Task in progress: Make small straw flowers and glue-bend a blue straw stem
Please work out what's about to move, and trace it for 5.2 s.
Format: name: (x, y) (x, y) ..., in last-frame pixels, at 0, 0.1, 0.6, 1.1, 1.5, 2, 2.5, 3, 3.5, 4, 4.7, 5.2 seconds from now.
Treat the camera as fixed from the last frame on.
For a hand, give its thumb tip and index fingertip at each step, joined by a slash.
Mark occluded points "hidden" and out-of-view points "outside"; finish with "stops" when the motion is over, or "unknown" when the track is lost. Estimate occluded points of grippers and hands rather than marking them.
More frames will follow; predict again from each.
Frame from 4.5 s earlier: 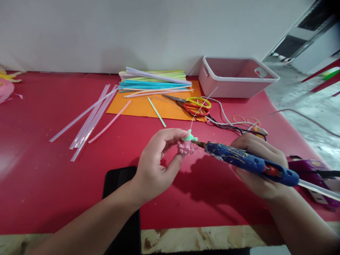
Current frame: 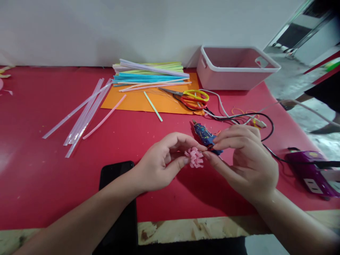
pink straw flower with wire stem: (195, 157) (196, 157) (197, 153) (198, 159) (198, 159) (168, 128) (181, 129) (179, 139) (181, 137) (183, 141) (184, 147) (185, 149)
blue hot glue gun: (207, 137) (207, 137) (207, 137) (207, 137) (207, 137) (210, 141) (245, 138) stops
left hand: (191, 157)/(198, 149) (191, 159)/(199, 149) (194, 160)/(202, 144) (199, 164)/(203, 153) (200, 164)/(207, 153) (169, 129)/(168, 122) (180, 144)/(176, 120) (170, 135)/(180, 137) (189, 148)/(181, 130) (188, 148)/(184, 132) (192, 156)/(187, 140) (193, 157)/(187, 142)
right hand: (206, 151)/(215, 152) (207, 151)/(215, 152) (209, 152)/(211, 154) (210, 153)/(207, 156) (212, 152)/(208, 157) (231, 146)/(217, 137) (236, 131)/(226, 126) (192, 140)/(190, 139) (192, 135)/(189, 140) (196, 146)/(188, 145) (195, 151)/(187, 149) (196, 153)/(186, 152)

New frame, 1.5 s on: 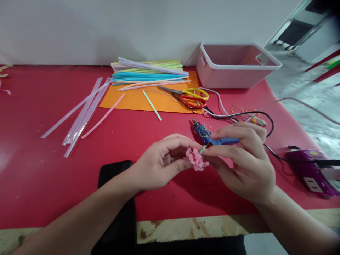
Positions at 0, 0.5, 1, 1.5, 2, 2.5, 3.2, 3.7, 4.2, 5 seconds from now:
pink straw flower with wire stem: (197, 159) (166, 128) (179, 128) (177, 138) (179, 136) (182, 140) (183, 147) (183, 148) (187, 149) (186, 149)
blue hot glue gun: (206, 135) (209, 140) (244, 137) stops
left hand: (198, 164)/(205, 152) (167, 129)/(166, 121) (178, 143)/(174, 119) (168, 135)/(179, 137) (187, 148)/(179, 129) (186, 147)/(182, 131) (190, 155)/(186, 140) (192, 157)/(186, 141) (192, 157)/(186, 140) (190, 153)/(186, 140)
right hand: (211, 151)/(207, 156) (230, 145)/(216, 136) (236, 130)/(225, 125) (190, 139)/(188, 138) (191, 134)/(187, 139) (194, 145)/(186, 144) (193, 151)/(185, 148) (195, 153)/(184, 151) (194, 148)/(190, 145) (199, 153)/(190, 144)

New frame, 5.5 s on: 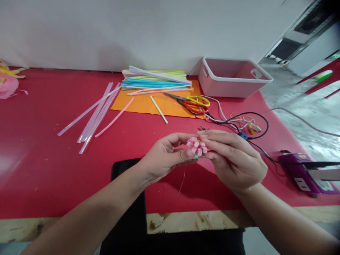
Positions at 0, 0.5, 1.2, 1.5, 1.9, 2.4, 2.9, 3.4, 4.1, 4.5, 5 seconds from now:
pink straw flower with wire stem: (197, 147) (195, 142) (193, 137) (192, 136) (192, 137) (189, 139) (190, 137) (194, 136) (186, 131) (184, 129) (182, 128)
left hand: (201, 152)/(197, 141) (196, 148)/(190, 132) (194, 143)/(184, 127) (194, 143)/(184, 124) (195, 145)/(187, 128) (194, 141)/(184, 132) (182, 131)/(182, 125) (196, 149)/(189, 127) (188, 139)/(180, 124) (185, 135)/(177, 122) (182, 134)/(174, 121)
right hand: (204, 154)/(203, 142) (218, 141)/(203, 134) (196, 141)/(199, 135) (197, 139)/(198, 133) (200, 140)/(201, 134) (195, 146)/(192, 141) (198, 139)/(196, 134) (202, 139)/(204, 133) (212, 137)/(206, 137) (210, 135)/(209, 152) (199, 143)/(198, 141)

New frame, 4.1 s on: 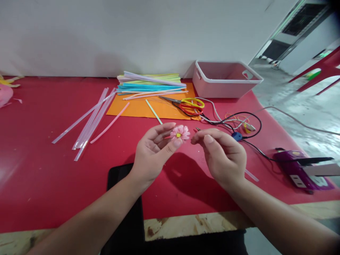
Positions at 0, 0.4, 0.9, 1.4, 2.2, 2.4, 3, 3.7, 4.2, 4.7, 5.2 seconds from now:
pink straw flower with wire stem: (180, 134) (178, 132) (176, 131) (178, 133) (187, 128) (196, 120) (194, 122) (180, 132) (178, 133) (178, 136) (179, 134)
left hand: (182, 142)/(174, 127) (179, 138)/(171, 126) (176, 137)/(168, 125) (173, 133)/(169, 125) (169, 130)/(172, 128) (172, 145)/(175, 128) (173, 148)/(173, 131) (183, 143)/(178, 125) (182, 140)/(177, 125) (184, 143)/(178, 133) (187, 147)/(179, 129)
right hand: (206, 138)/(200, 139) (204, 137)/(203, 153) (193, 145)/(192, 143) (193, 140)/(193, 140) (195, 138)/(188, 139) (199, 133)/(194, 135) (197, 136)/(194, 139) (187, 144)/(189, 152) (183, 150)/(179, 158) (179, 156)/(179, 164) (179, 152)/(181, 163)

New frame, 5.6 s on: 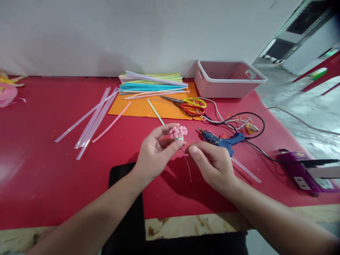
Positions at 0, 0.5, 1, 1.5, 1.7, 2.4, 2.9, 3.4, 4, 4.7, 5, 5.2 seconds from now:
pink straw flower with wire stem: (178, 132) (187, 144) (188, 147) (182, 138) (180, 136) (195, 128) (194, 132) (182, 139) (179, 134) (181, 135) (186, 139) (185, 138)
left hand: (186, 142)/(178, 128) (194, 156)/(191, 139) (197, 158)/(193, 143) (189, 148)/(180, 132) (188, 145)/(178, 130) (171, 135)/(176, 133) (183, 140)/(176, 141) (175, 133)/(183, 129) (184, 139)/(182, 126) (184, 138)/(178, 132) (189, 145)/(182, 136) (189, 145)/(187, 132)
right hand: (188, 148)/(188, 157) (196, 144)/(190, 140) (198, 147)/(190, 144) (198, 143)/(197, 144) (187, 150)/(190, 157) (198, 138)/(199, 145) (198, 140)/(197, 146) (189, 144)/(189, 149) (198, 143)/(196, 137) (193, 146)/(196, 145) (194, 145)/(193, 144) (194, 145)/(191, 144)

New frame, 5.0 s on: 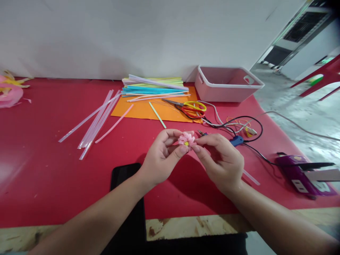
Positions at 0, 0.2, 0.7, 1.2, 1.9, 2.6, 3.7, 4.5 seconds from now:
pink straw flower with wire stem: (187, 140) (186, 139) (190, 138) (185, 140) (185, 141) (184, 141) (178, 141) (182, 162)
left hand: (190, 146)/(183, 138) (190, 146)/(188, 134) (188, 149)/(188, 130) (187, 144)/(181, 130) (184, 150)/(184, 127) (135, 179)/(131, 153) (183, 135)/(178, 127) (185, 152)/(184, 157)
right hand: (194, 146)/(194, 146) (194, 147)/(192, 145) (198, 141)/(195, 143) (184, 151)/(177, 144) (190, 145)/(188, 153) (192, 142)/(188, 149) (190, 144)/(183, 145) (188, 161)/(180, 156)

